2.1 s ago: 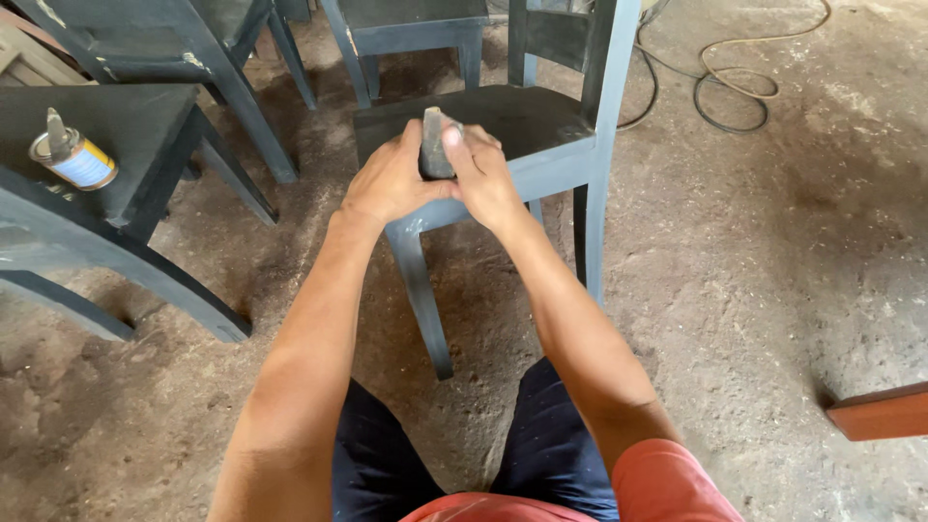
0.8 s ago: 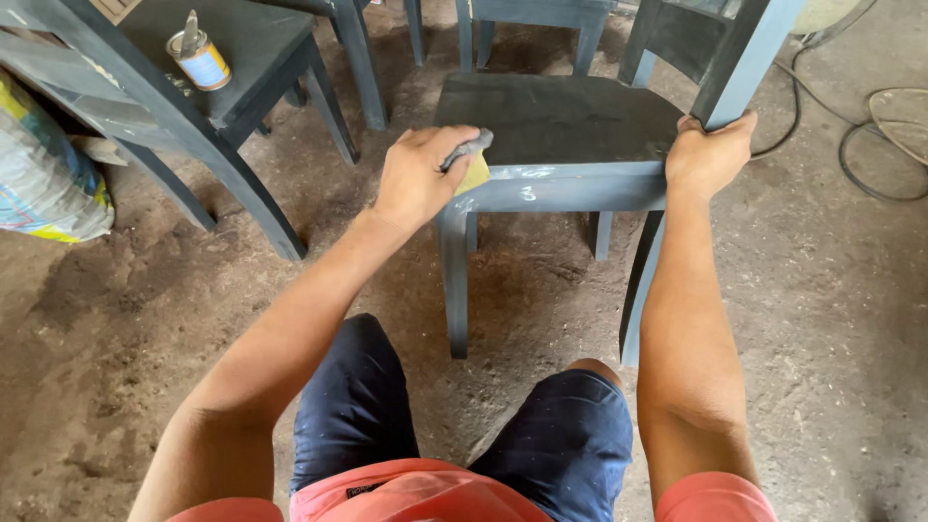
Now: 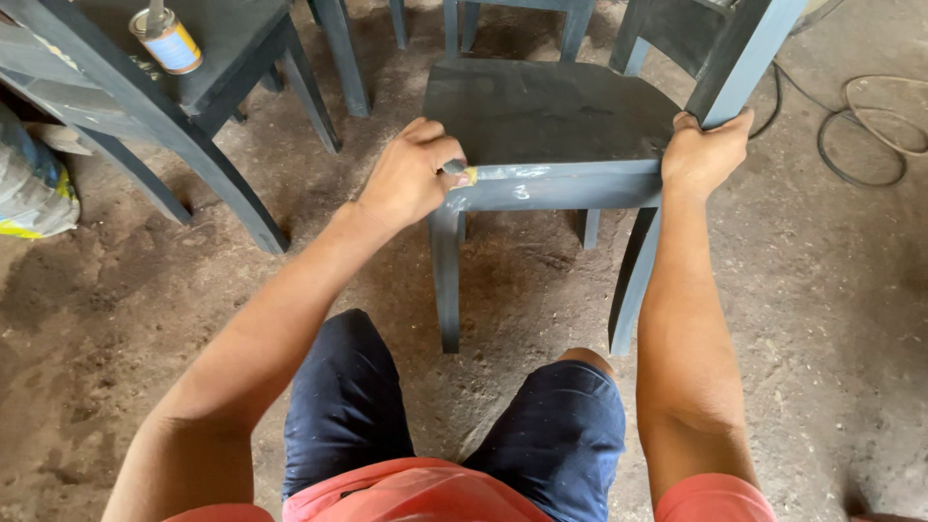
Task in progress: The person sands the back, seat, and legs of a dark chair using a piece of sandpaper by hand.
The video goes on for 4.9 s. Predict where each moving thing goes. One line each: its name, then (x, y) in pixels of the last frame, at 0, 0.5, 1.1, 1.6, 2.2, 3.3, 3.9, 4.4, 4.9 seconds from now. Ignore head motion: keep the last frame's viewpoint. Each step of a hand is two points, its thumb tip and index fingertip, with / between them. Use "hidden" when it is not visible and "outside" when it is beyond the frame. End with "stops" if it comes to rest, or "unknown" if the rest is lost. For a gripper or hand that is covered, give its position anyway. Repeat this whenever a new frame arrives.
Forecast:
dark gray wooden chair: (587, 123) (590, 123) (597, 118) (593, 121) (592, 119) (608, 115) (577, 125) (576, 98) (565, 82)
folded gray and yellow sandpaper: (460, 173) (473, 172) (568, 168) (555, 202) (502, 167) (589, 158) (513, 121) (515, 103) (578, 118)
left hand: (463, 177)/(462, 166) (500, 180)/(479, 169) (566, 171)/(552, 161) (526, 191)/(535, 187) (513, 173)/(506, 166) (595, 155)/(591, 141) (497, 94)/(491, 114) (495, 77)/(490, 112) (506, 85)/(464, 116)
right hand: (687, 115)/(716, 114) (691, 117)/(721, 111) (691, 118)/(722, 110) (690, 115)/(721, 107) (688, 112)/(718, 105) (680, 111)/(710, 105) (664, 103)/(721, 99) (531, 124)/(541, 111) (525, 147)/(562, 109)

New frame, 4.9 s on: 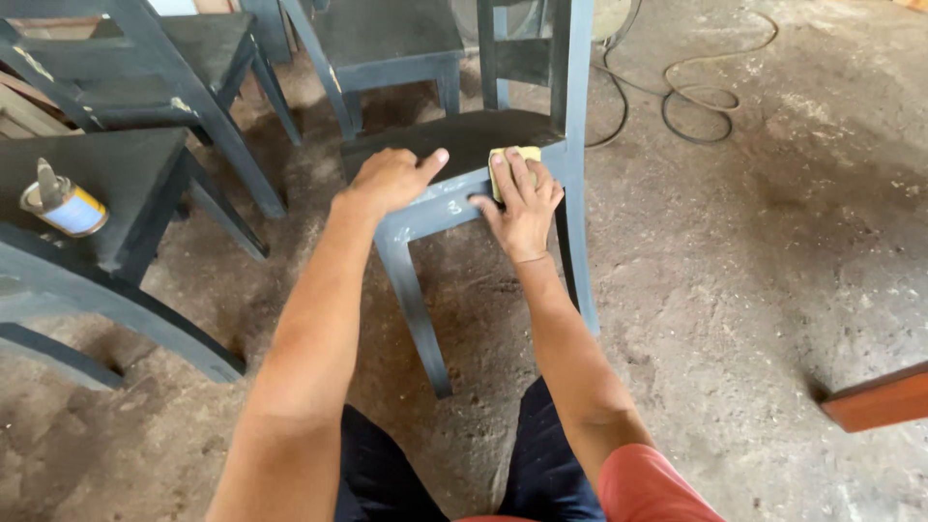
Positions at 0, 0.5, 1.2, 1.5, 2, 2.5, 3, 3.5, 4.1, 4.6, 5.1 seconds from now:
folded gray and yellow sandpaper: (513, 162) (412, 230) (459, 186) (482, 180) (517, 171) (488, 197) (498, 204) (506, 180) (439, 205) (520, 173) (598, 142)
left hand: (447, 152)/(415, 187) (437, 133)/(423, 141) (432, 132)/(418, 132) (426, 126)/(420, 131) (416, 120)/(415, 132) (426, 124)/(403, 127) (432, 126)/(402, 127) (434, 128)/(401, 128) (435, 128)/(403, 129) (443, 135)/(408, 134) (444, 136)/(408, 132)
right hand: (477, 197)/(499, 159) (426, 228)/(421, 220) (458, 186)/(455, 193) (477, 218)/(473, 193) (511, 195)/(506, 166) (467, 229)/(455, 202) (467, 224)/(460, 197) (493, 204)/(485, 176) (453, 221)/(439, 197) (523, 186)/(529, 162) (581, 161)/(577, 156)

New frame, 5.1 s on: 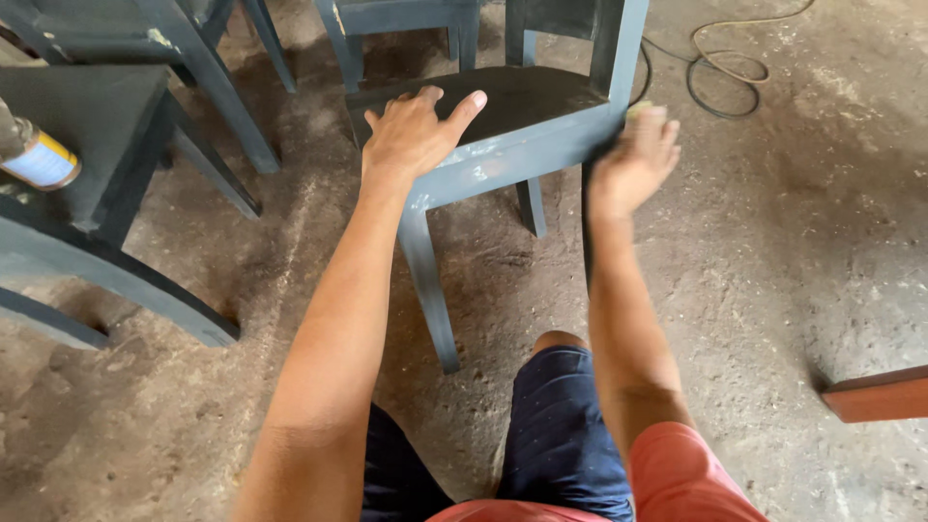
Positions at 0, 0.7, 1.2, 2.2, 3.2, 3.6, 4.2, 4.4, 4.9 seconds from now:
dark gray wooden chair: (522, 104) (519, 106) (529, 107) (527, 107) (517, 114) (525, 124) (537, 219) (537, 213) (545, 215)
folded gray and yellow sandpaper: (638, 113) (496, 280) (610, 284) (630, 189) (463, 302) (504, 292) (583, 272) (585, 263) (681, 286)
left hand: (482, 99)/(435, 93) (482, 97)/(432, 90) (483, 119)/(443, 93) (476, 103)/(433, 95) (473, 102)/(430, 96) (504, 188)/(468, 151) (421, 216)/(399, 182) (404, 236)/(383, 219) (444, 329)/(439, 328)
right hand: (617, 134)/(613, 128) (502, 301)/(481, 287) (595, 304)/(596, 292) (614, 194)/(608, 175) (462, 284)/(456, 272) (583, 231)/(572, 232) (594, 280)/(586, 269) (598, 270)/(588, 263) (665, 291)/(659, 283)

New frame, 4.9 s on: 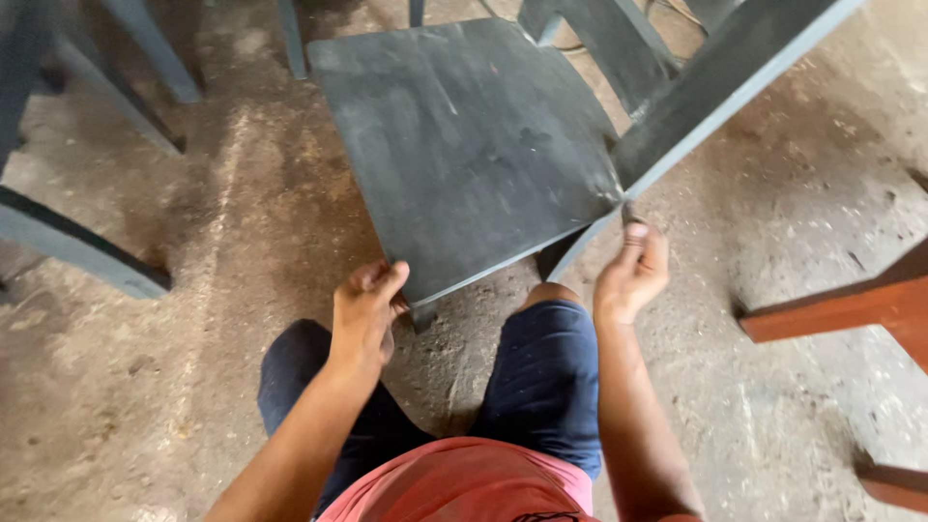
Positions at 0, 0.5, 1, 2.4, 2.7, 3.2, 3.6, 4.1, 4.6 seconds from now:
dark gray wooden chair: (508, 145) (518, 140) (509, 162) (519, 136) (530, 144) (537, 144) (534, 142) (519, 153) (505, 160)
folded gray and yellow sandpaper: (632, 220) (535, 274) (437, 295) (354, 175) (388, 275) (405, 284) (311, 107) (408, 111) (426, 243)
left hand: (401, 263)/(394, 264) (400, 186)/(382, 197) (436, 316)/(445, 299) (351, 171)/(353, 168) (384, 270)/(391, 267) (412, 278)/(419, 281) (327, 118)/(330, 117) (412, 140)/(419, 117) (428, 262)/(425, 236)
right hand: (618, 225)/(612, 218) (525, 269)/(533, 262) (456, 284)/(455, 293) (469, 204)/(478, 180) (476, 207)/(484, 185) (480, 205)/(486, 181) (472, 204)/(479, 183) (470, 194)/(474, 178) (463, 186)/(461, 168)

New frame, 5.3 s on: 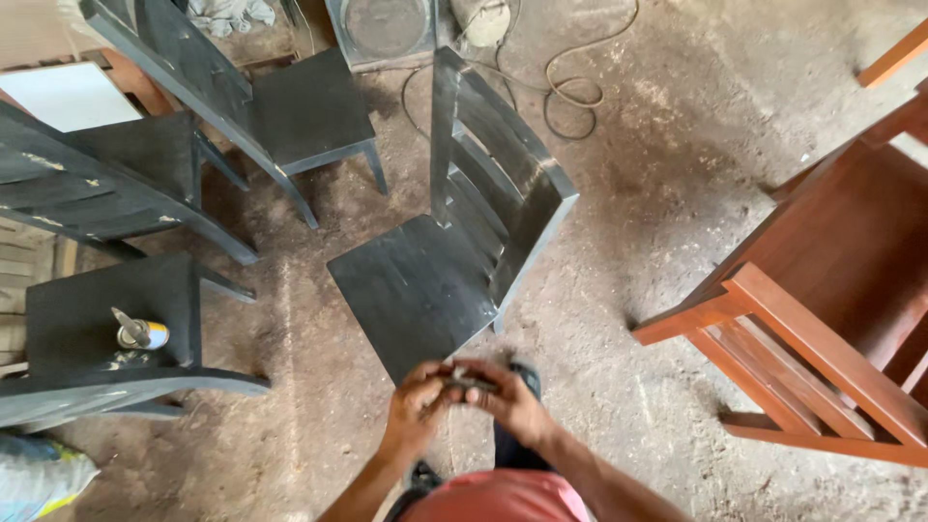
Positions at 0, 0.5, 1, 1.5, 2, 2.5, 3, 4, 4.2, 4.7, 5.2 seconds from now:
dark gray wooden chair: (452, 268) (459, 256) (418, 251) (385, 262) (391, 259) (389, 249) (393, 248) (370, 266) (375, 264) (373, 295) (387, 230)
folded gray and yellow sandpaper: (464, 383) (638, 246) (651, 242) (616, 266) (465, 221) (457, 186) (464, 178) (468, 198) (481, 209) (497, 213) (482, 289)
left hand: (458, 389)/(456, 381) (575, 162)/(523, 137) (500, 176)/(475, 148) (420, 215)/(402, 173) (370, 204)/(337, 200) (395, 199)/(350, 209) (376, 196)/(340, 190) (379, 183)/(339, 179) (375, 182)/(335, 179) (352, 185)/(311, 204) (358, 178)/(320, 194)
right hand: (466, 392)/(456, 372) (647, 249)/(624, 245) (651, 251)/(648, 241) (619, 270)/(615, 261) (461, 240)/(463, 223) (450, 209)/(454, 187) (456, 192)/(455, 176) (473, 214)/(473, 204) (479, 212)/(479, 201) (500, 215)/(506, 199) (496, 293)/(492, 275)

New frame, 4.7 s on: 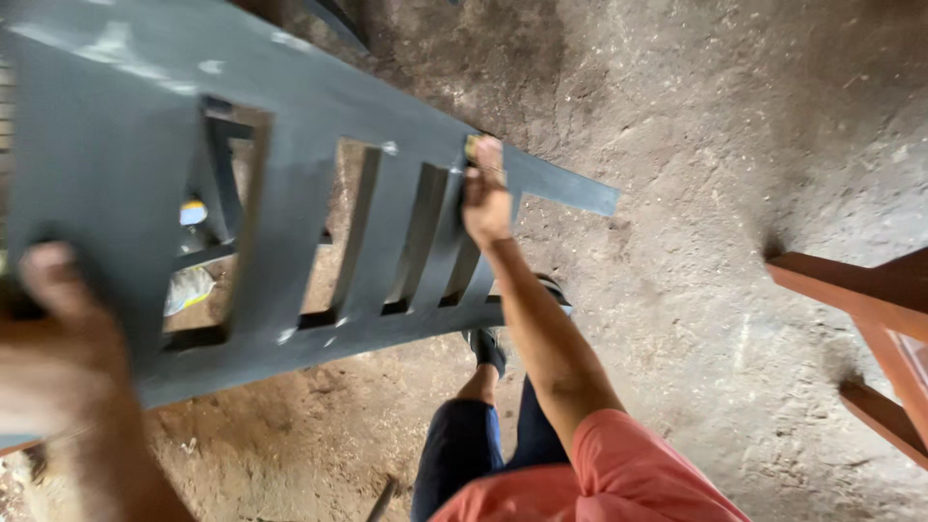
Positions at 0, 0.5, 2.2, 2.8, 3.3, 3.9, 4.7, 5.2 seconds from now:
dark gray wooden chair: (370, 232) (367, 157) hidden (399, 228) (382, 240) (370, 248) (367, 260) (354, 272)
folded gray and yellow sandpaper: (474, 146) (459, 264) (541, 278) (424, 300) (392, 279) (384, 272) stops
right hand: (479, 150)/(487, 121) (479, 267)/(474, 241) (538, 285)/(547, 273) (421, 298)/(421, 285) (388, 296)/(397, 273) (378, 296)/(388, 268) stops

